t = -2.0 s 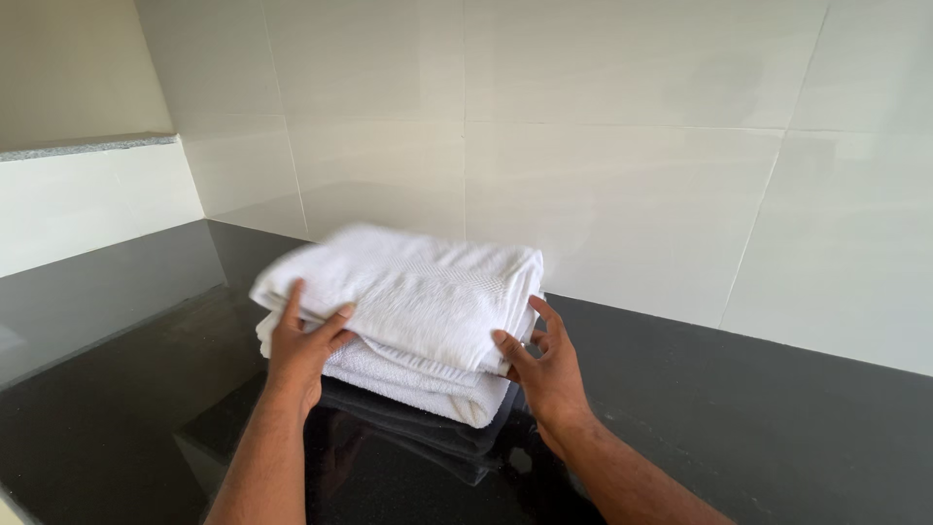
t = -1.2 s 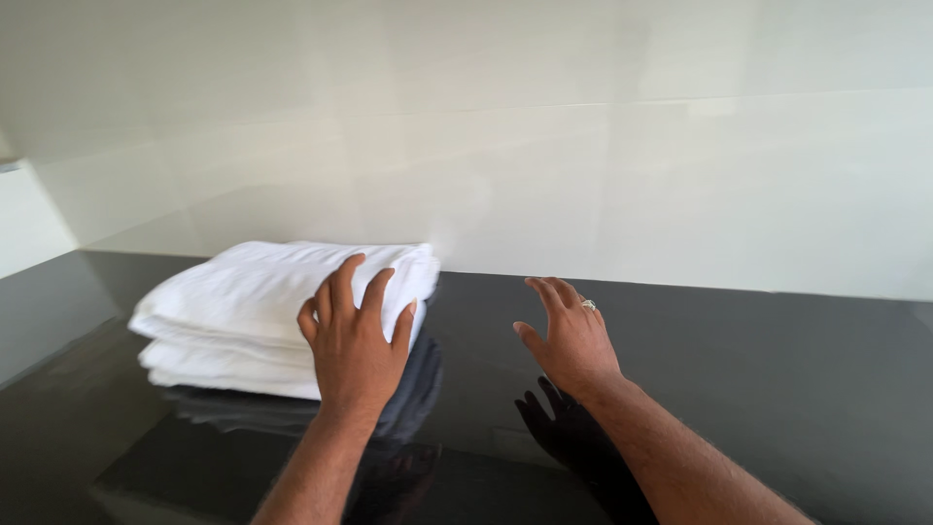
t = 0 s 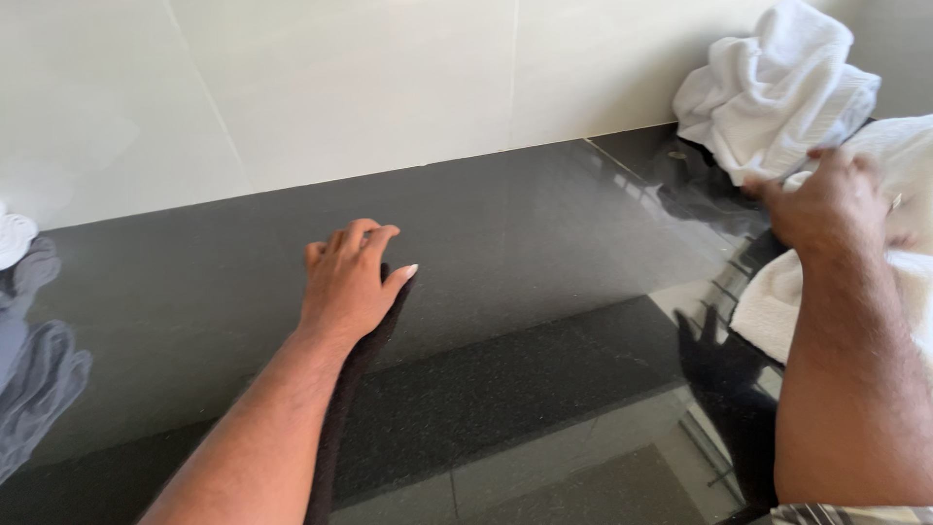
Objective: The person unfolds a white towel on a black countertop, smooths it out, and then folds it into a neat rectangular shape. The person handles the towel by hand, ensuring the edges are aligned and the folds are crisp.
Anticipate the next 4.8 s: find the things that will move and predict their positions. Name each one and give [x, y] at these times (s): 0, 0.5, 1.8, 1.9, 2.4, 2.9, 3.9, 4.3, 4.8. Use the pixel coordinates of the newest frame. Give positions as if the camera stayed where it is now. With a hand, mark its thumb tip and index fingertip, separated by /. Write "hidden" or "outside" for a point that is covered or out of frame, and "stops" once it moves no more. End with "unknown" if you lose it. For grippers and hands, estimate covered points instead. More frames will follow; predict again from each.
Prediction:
white towel with yellow tag: [892, 241] outside [571, 259] [524, 260] [443, 233] [409, 222] [398, 231] [387, 277] [358, 245]
left hand: [412, 274]/[390, 232] [418, 277]/[402, 235] [273, 224]/[238, 205] [198, 236]/[189, 230] [250, 284]/[241, 228] [525, 374]/[529, 329] [284, 331]/[300, 292] [279, 314]/[302, 320] [259, 295]/[251, 253]
right hand: [743, 185]/[803, 161] [777, 224]/[787, 198] [520, 320]/[513, 193] [541, 318]/[541, 203] [425, 255]/[423, 220] [399, 244]/[406, 210] [453, 319]/[443, 251] [523, 283]/[506, 275] [500, 178]/[498, 144]

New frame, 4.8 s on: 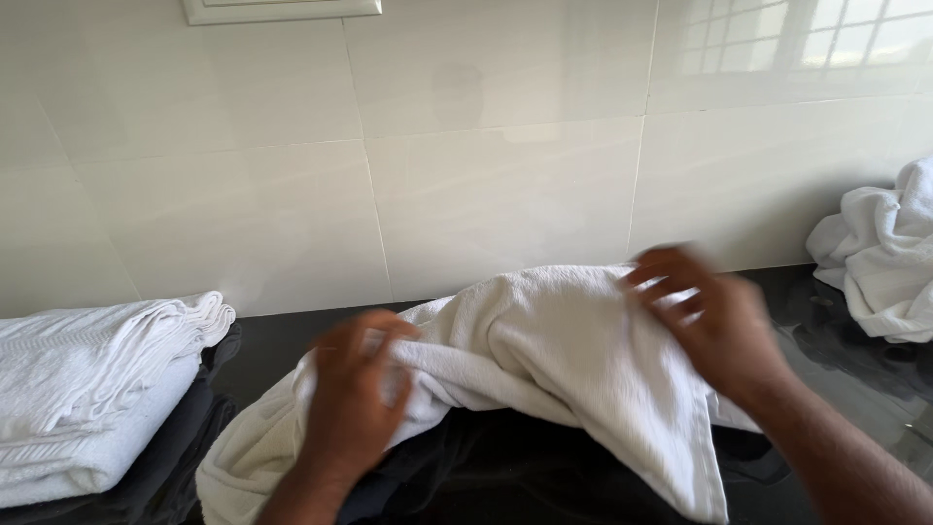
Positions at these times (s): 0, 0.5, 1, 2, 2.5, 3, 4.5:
white towel with yellow tag: [518, 357] [493, 352] [541, 359] [531, 373] [550, 398] [545, 399] [519, 358]
left hand: [407, 381]/[409, 344] [457, 414]/[452, 386] [354, 335]/[337, 328] [470, 378]/[482, 345] [342, 363]/[310, 359] [409, 403]/[384, 369] [419, 479]/[406, 378]
right hand: [634, 304]/[632, 271] [632, 345]/[608, 300] [731, 306]/[738, 287] [625, 369]/[624, 328] [681, 300]/[697, 257] [623, 402]/[614, 333] [650, 383]/[649, 289]

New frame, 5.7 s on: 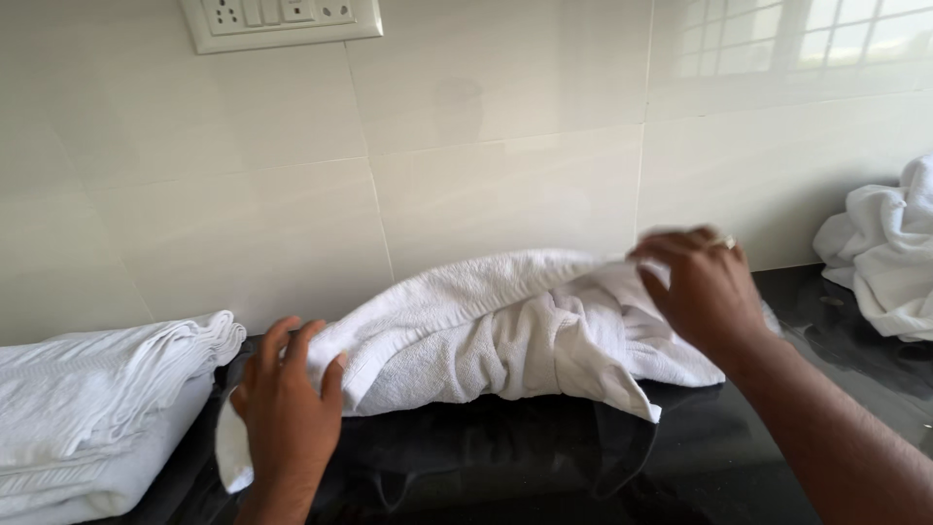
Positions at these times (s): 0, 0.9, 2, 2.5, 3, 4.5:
white towel with yellow tag: [510, 335] [490, 351] [519, 366] [511, 377] [513, 385] [506, 394]
left hand: [340, 358]/[314, 327] [302, 416]/[276, 413] [383, 436]/[372, 345] [383, 444]/[338, 353] [329, 396]/[323, 370] [410, 407]/[412, 374]
right hand: [640, 272]/[633, 259] [653, 365]/[647, 347] [679, 341]/[694, 306] [652, 370]/[662, 333] [665, 365]/[669, 341] [622, 395]/[620, 368]

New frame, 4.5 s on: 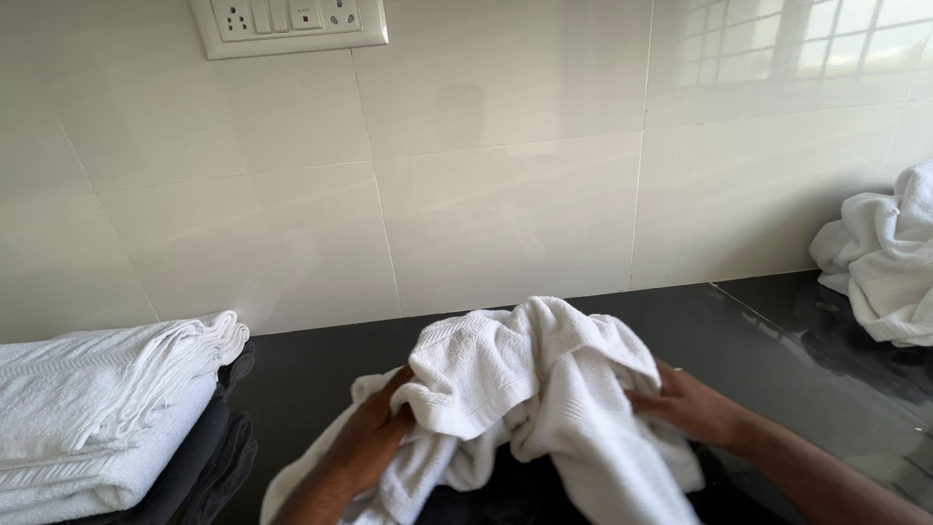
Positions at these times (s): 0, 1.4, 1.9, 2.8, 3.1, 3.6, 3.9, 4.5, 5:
white towel with yellow tag: [510, 394] [523, 390] [527, 388] [494, 376] [512, 374] [509, 368] [511, 362] [509, 359] [511, 374]
left hand: [414, 405]/[417, 373] [288, 352]/[295, 353] [390, 415]/[356, 354] [366, 427]/[308, 339] [387, 395]/[342, 313] [433, 379]/[429, 402] [435, 475]/[420, 444] [399, 411]/[402, 418] [225, 387]/[245, 382]
right hand: [626, 396]/[625, 370] [728, 302]/[733, 288] [642, 394]/[651, 322] [671, 378]/[676, 297] [610, 409]/[624, 387] [576, 430]/[567, 368] [628, 416]/[630, 364] [664, 399]/[636, 380] [767, 325]/[761, 311]

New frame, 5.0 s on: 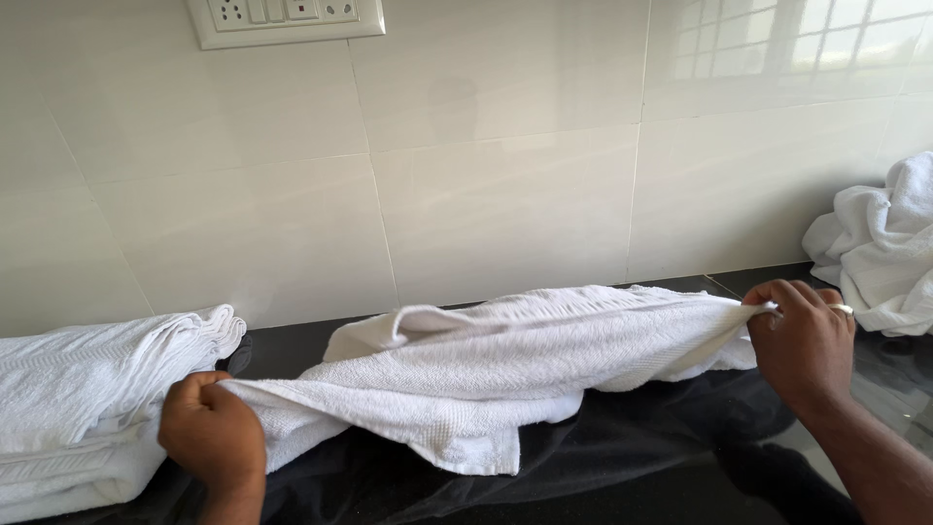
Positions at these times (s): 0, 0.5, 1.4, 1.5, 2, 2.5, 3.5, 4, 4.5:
white towel with yellow tag: [503, 367] [500, 392] [475, 387] [473, 386] [469, 381] [497, 408] [534, 416] [542, 413] [542, 406]
left hand: [213, 385]/[234, 380] [460, 420]/[434, 339] [449, 416]/[416, 380] [448, 414]/[416, 379] [415, 382]/[385, 361] [319, 374]/[315, 361] [264, 376]/[245, 386] [225, 344]/[200, 345] outside/[437, 498]
right hand: [756, 316]/[750, 303] [669, 368]/[653, 326] [585, 392]/[613, 344] [591, 385]/[612, 348] [603, 370]/[611, 337] [703, 321]/[722, 311] [674, 324]/[685, 296] [599, 423]/[591, 359] [584, 428]/[590, 398]

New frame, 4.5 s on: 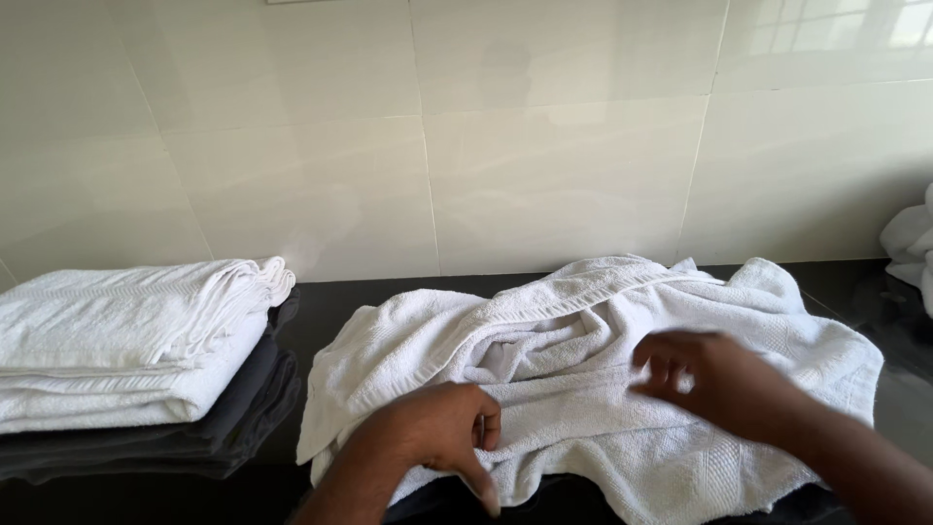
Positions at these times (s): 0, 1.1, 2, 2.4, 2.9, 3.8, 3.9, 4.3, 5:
white towel with yellow tag: [590, 379] [603, 356] [600, 346] [599, 344] [607, 348] [623, 356] [624, 357] [631, 351] [630, 346]
left hand: [485, 510]/[481, 455] [471, 434]/[466, 415] [447, 373]/[437, 368] [454, 389]/[432, 364] [473, 354]/[457, 345] [497, 415]/[475, 375] [470, 405]/[461, 369] [392, 395]/[386, 357] [403, 393]/[365, 374]
right hand: [632, 404]/[638, 377] [848, 322]/[859, 307] [902, 299]/[889, 295] [910, 299]/[881, 290] [904, 244]/[884, 265] [630, 341]/[635, 324] [637, 337]/[641, 321] [699, 303]/[709, 294] [834, 261]/[847, 261]

